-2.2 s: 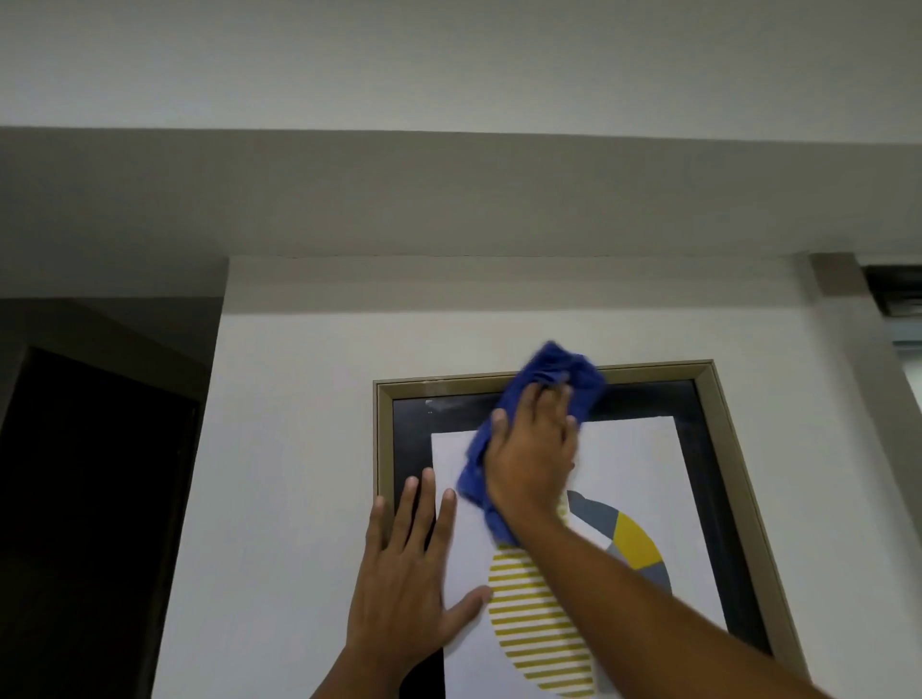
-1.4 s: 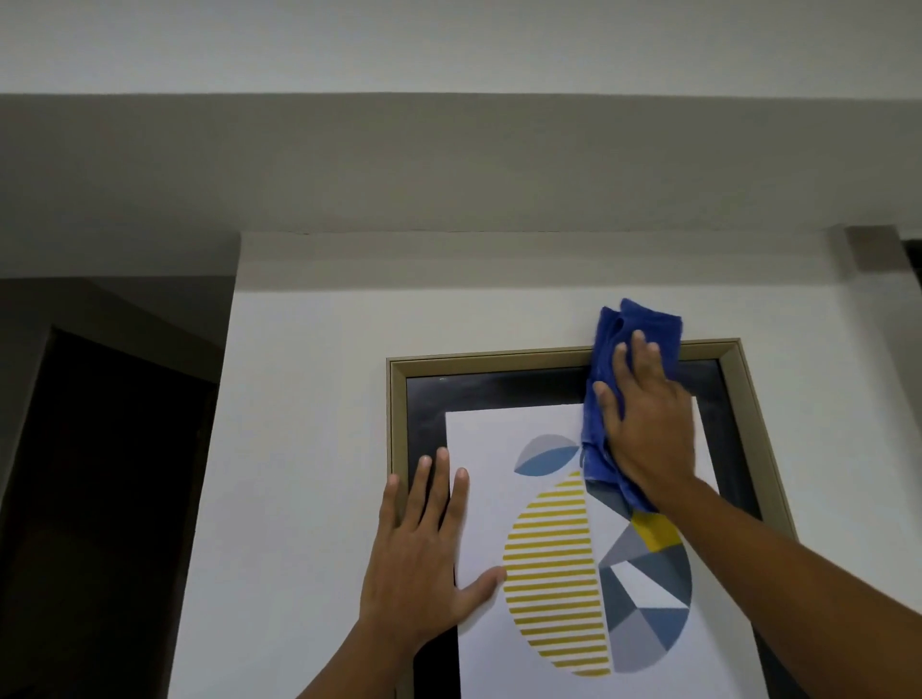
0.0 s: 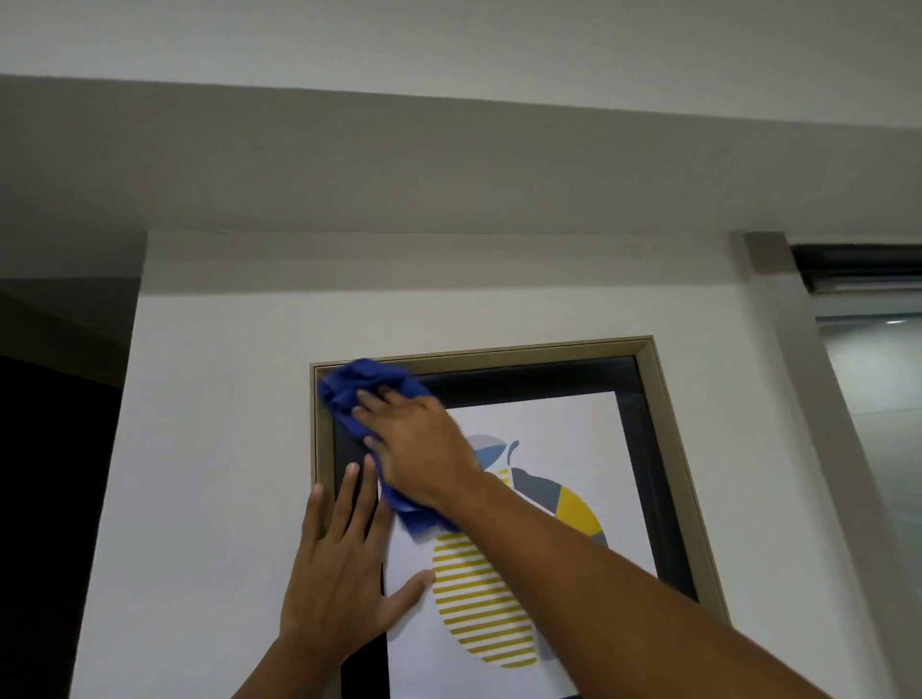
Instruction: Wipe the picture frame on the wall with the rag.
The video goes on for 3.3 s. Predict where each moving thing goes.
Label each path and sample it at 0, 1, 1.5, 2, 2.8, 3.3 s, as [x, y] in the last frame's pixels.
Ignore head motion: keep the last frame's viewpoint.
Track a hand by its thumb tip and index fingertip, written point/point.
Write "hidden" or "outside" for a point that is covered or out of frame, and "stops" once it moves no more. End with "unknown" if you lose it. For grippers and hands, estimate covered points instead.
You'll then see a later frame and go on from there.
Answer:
blue cloth rag: [386, 435] [638, 472] [454, 422] [404, 414] [539, 406] [561, 493]
left hand: [430, 569]/[386, 486] [423, 568]/[386, 478] [422, 568]/[384, 477] [421, 569]/[382, 478] [418, 573]/[382, 474] [536, 627]/[500, 524]
right hand: [373, 439]/[363, 409] [630, 441]/[634, 415] [450, 422]/[433, 392] [419, 421]/[391, 394] [525, 413]/[514, 388] [576, 508]/[551, 469]

